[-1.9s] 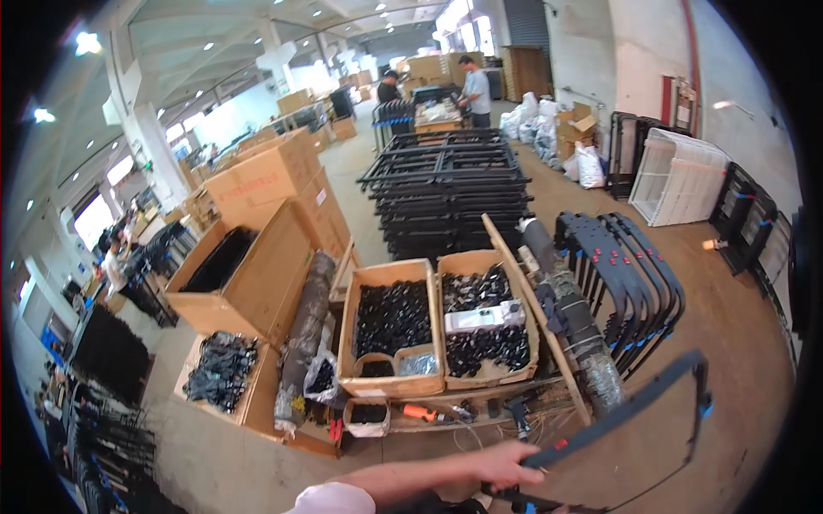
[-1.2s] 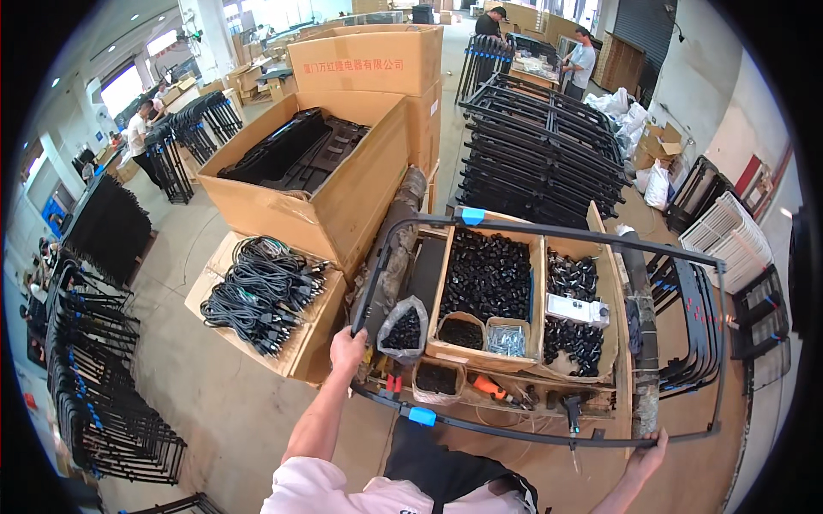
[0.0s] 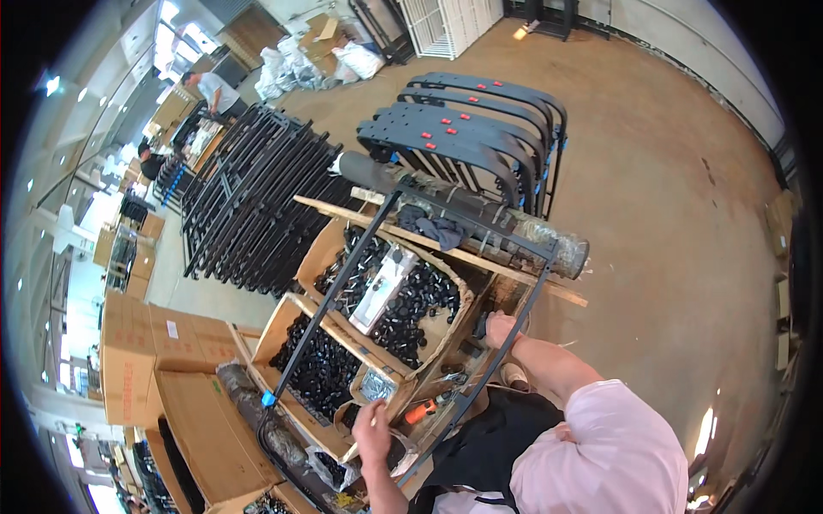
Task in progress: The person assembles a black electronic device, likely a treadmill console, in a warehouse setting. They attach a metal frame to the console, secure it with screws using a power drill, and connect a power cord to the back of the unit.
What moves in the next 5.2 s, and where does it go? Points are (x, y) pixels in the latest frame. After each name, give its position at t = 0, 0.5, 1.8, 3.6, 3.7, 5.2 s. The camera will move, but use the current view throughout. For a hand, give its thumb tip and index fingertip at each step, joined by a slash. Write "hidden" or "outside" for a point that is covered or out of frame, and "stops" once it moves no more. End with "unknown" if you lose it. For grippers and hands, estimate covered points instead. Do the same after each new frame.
black pneumatic drill with air hose: (485, 328) (585, 301) (573, 244) (370, 153) (370, 153) (274, 292)
left hand: (379, 407)/(378, 401) (515, 273)/(517, 263) (578, 232)/(579, 233) (368, 140)/(377, 144) (368, 140)/(377, 144) (275, 270)/(285, 270)
right hand: (493, 335)/(495, 325) (590, 323)/(605, 324) (577, 275)/(584, 271) (385, 169)/(400, 171) (386, 169)/(399, 172) (295, 300)/(313, 292)

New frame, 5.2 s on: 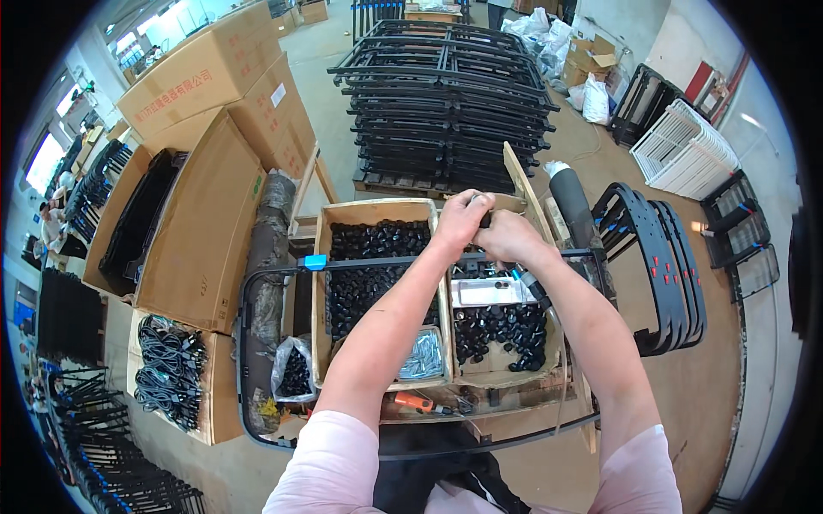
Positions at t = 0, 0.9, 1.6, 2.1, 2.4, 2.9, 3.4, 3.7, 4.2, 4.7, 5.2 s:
black pneumatic drill with air hose: (484, 218) (459, 231) (487, 228) hidden hidden hidden (486, 503) (471, 494) (493, 475) (487, 474) (493, 471)
left hand: (490, 197)/(494, 207) (477, 221)/(479, 210) (488, 193)/(490, 203) (529, 310)/(526, 299) (519, 381)/(518, 350) (522, 456)/(517, 424) (488, 501)/(498, 491) (477, 490)/(488, 480) (504, 463)/(509, 460) stops
right hand: (476, 239)/(493, 251) (447, 241)/(460, 247) (486, 236)/(481, 227) (500, 341)/(503, 312) (482, 402)/(492, 376) (480, 485)/(492, 458) (475, 513)/(492, 510) (462, 505)/(483, 498) (484, 491)/(499, 487) (480, 490)/(496, 477) (484, 485)/(496, 475)

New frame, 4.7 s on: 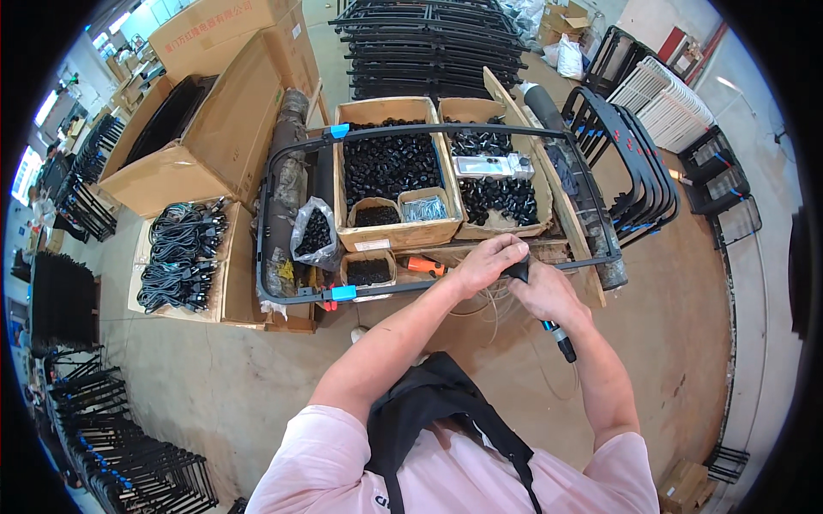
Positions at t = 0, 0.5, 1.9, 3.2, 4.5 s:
black pneumatic drill with air hose: (518, 269) (522, 272) (351, 201) (351, 191) (346, 198)
left hand: (525, 248)/(528, 254) (526, 251)/(528, 257) (344, 173)/(341, 194) (345, 168)/(331, 182) (344, 180)/(326, 192)
right hand: (516, 283)/(526, 281) (517, 287)/(525, 286) (352, 214)/(350, 179) (345, 207)/(356, 167) (348, 214)/(349, 191)

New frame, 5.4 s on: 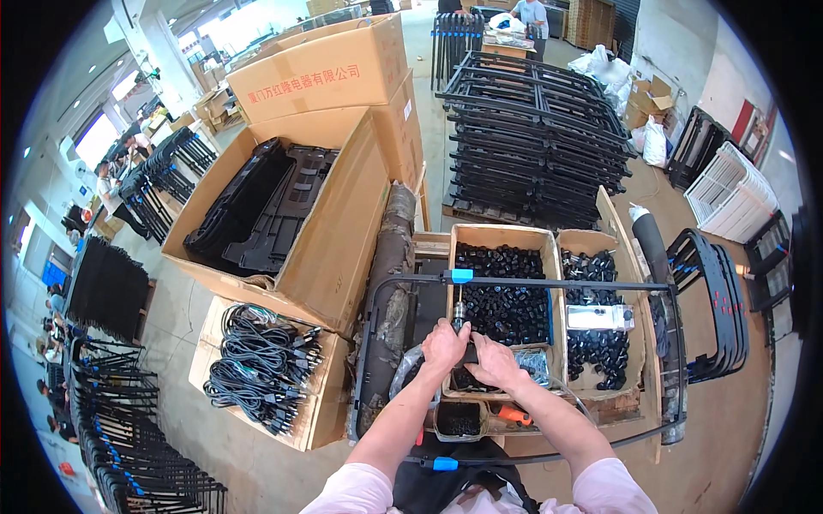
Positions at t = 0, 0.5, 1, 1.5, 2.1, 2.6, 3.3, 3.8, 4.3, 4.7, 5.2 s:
black pneumatic drill with air hose: (467, 346) (468, 342) (470, 338) (470, 340) (470, 350) (468, 438) (433, 494) (426, 492) (426, 486) (425, 488) (428, 493)
left hand: (468, 325)/(446, 331) (471, 322)/(447, 323) (472, 316)/(448, 317) (473, 319)/(449, 320) (474, 327)/(450, 328) (473, 428)/(465, 428) (432, 484)/(433, 487) (429, 481)/(427, 485) (431, 475)/(417, 471) (430, 476)/(416, 470) (431, 484)/(428, 486)
right hand: (469, 367)/(476, 337) (471, 362)/(480, 329) (472, 356)/(479, 325) (471, 359)/(474, 338) (471, 370)/(475, 345) (473, 466)/(477, 438) outside/(447, 495) outside/(443, 494) (433, 513)/(441, 486) outside/(433, 493) outside/(437, 498)

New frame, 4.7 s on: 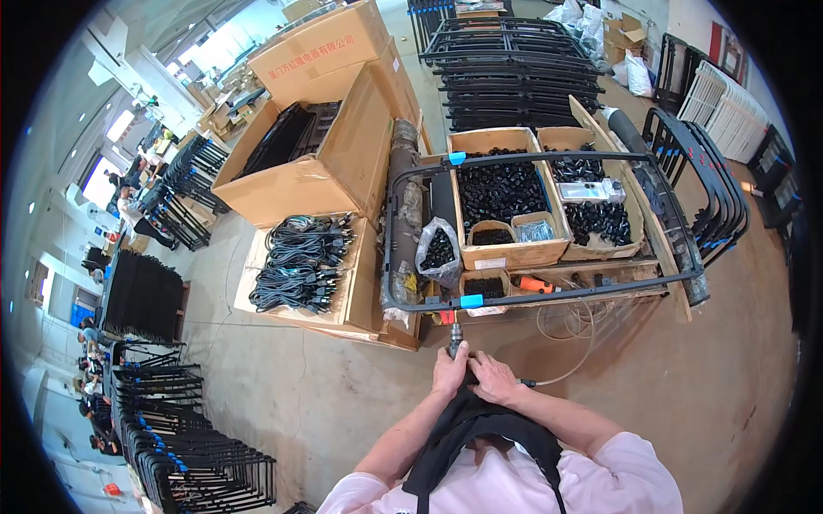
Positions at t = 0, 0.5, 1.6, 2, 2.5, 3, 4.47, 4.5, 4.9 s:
black pneumatic drill with air hose: (463, 360) (467, 365) (482, 358) (482, 354) (480, 353) (480, 361) (622, 285) (621, 285) (630, 289)
left hand: (465, 343)/(453, 349) (467, 350)/(466, 362) (482, 344)/(478, 354) (483, 340)/(475, 350) (482, 338)/(471, 347) (481, 345)/(471, 354) (597, 241)/(593, 238) (595, 241)/(592, 234) (585, 225)/(583, 211)
right hand: (472, 389)/(472, 362) (477, 396)/(476, 369) (492, 389)/(496, 352) (490, 384)/(496, 347) (490, 383)/(490, 360) (489, 388)/(489, 366) (622, 302)/(632, 286) (621, 303)/(631, 287) (641, 323)/(641, 316)

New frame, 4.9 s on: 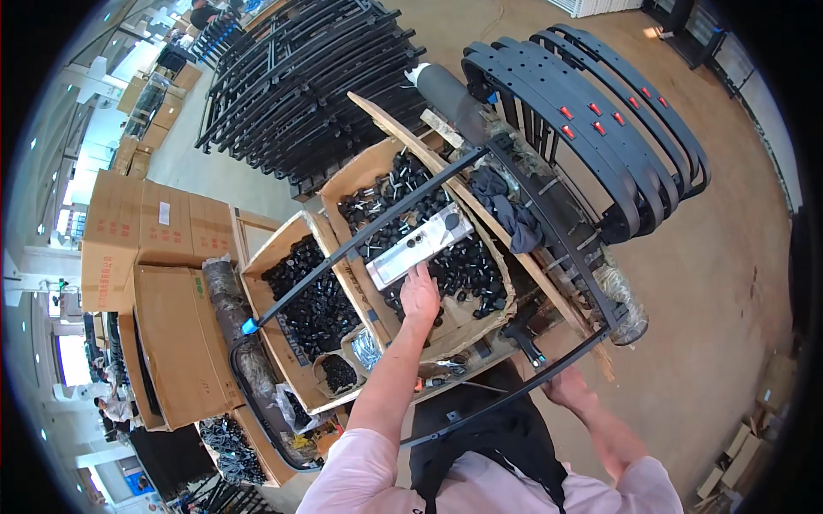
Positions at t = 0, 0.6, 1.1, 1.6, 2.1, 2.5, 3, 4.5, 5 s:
small black screw-in foot knob: hidden hidden (418, 288) (456, 142) (470, 142) (479, 144) (479, 146) (493, 140) (488, 144)
small black screw-in foot knob: hidden hidden hidden (531, 325) (584, 330) (588, 333) (616, 338) (622, 336) (627, 335)
left hand: (435, 282)/(424, 266) (440, 326)/(435, 314) (425, 287)/(420, 274) (459, 149)/(455, 137) (472, 149)/(473, 135) (474, 150)/(479, 137) (480, 150)/(483, 137) (492, 146)/(492, 138) (490, 144)/(490, 137)
right hand: (543, 384)/(545, 367) (440, 281)/(437, 271) (470, 301)/(469, 294) (530, 336)/(529, 324) (578, 339)/(579, 324) (584, 344)/(586, 326) (614, 348)/(622, 331) (615, 334)/(631, 333) (610, 332)/(631, 345)

